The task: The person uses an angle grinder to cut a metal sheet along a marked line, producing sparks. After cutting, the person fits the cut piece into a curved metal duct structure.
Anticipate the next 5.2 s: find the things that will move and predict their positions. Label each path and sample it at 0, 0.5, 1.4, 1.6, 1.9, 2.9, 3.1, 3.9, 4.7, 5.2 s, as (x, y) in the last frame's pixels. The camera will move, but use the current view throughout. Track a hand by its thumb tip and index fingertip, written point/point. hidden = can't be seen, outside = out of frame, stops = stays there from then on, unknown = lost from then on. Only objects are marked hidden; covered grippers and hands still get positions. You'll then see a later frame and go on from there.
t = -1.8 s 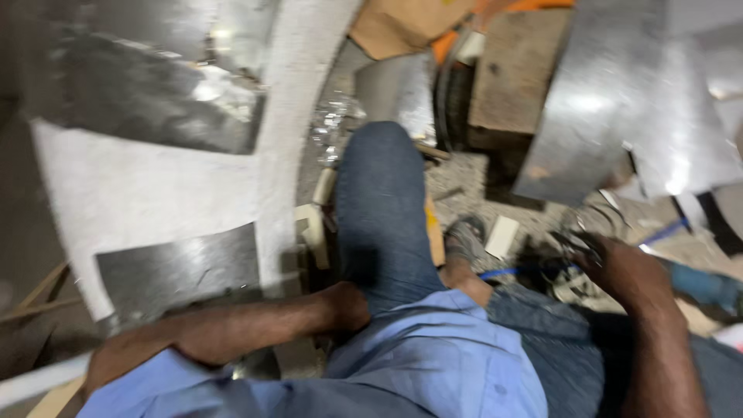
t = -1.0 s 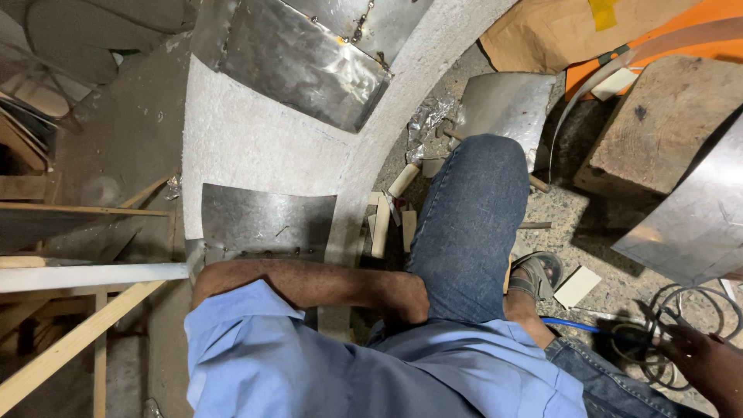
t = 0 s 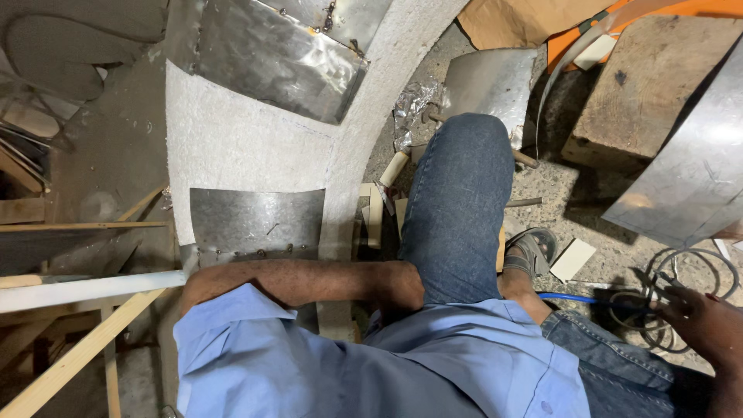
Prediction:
left hand: (388, 317)/(396, 306) (387, 321)/(390, 316) (380, 317)/(379, 315) (381, 319)/(384, 315) (384, 316)/(387, 312) (385, 321)/(389, 308) (385, 317)/(386, 316) (380, 314)/(376, 309) (373, 311)/(372, 305) (378, 313)/(382, 302)
right hand: (644, 301)/(667, 282) (651, 307)/(669, 290) (650, 302)/(669, 284) (654, 303)/(670, 284) (652, 302)/(672, 285) (650, 300)/(668, 285) (653, 306)/(670, 292) (645, 301)/(664, 284) (646, 298)/(667, 274) (628, 282)/(653, 259)

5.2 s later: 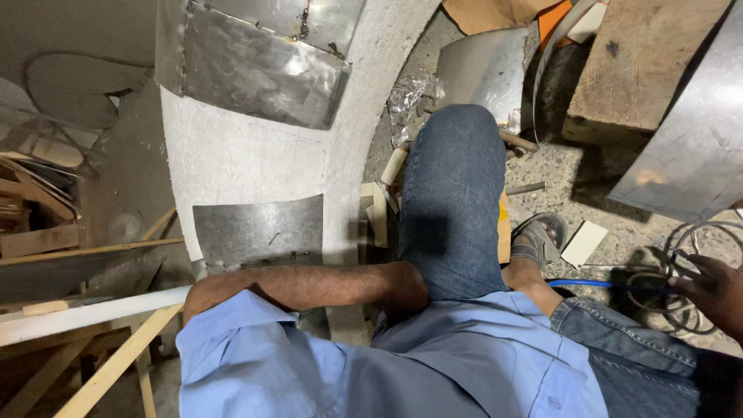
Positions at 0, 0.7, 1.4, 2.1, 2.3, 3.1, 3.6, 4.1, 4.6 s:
long metal sheet with marked line: (699, 130) (699, 130) (699, 130) outside outside outside outside stops
left hand: (394, 319)/(397, 308) (394, 328)/(398, 315) (532, 246)/(550, 232) outside outside (739, 89)/outside (740, 308)/outside (707, 322)/(694, 313) (703, 368)/(731, 329)
right hand: (655, 269)/(682, 243) (678, 284)/(701, 264) outside (686, 199)/(680, 197) (680, 192)/(687, 180) outside outside outside outside

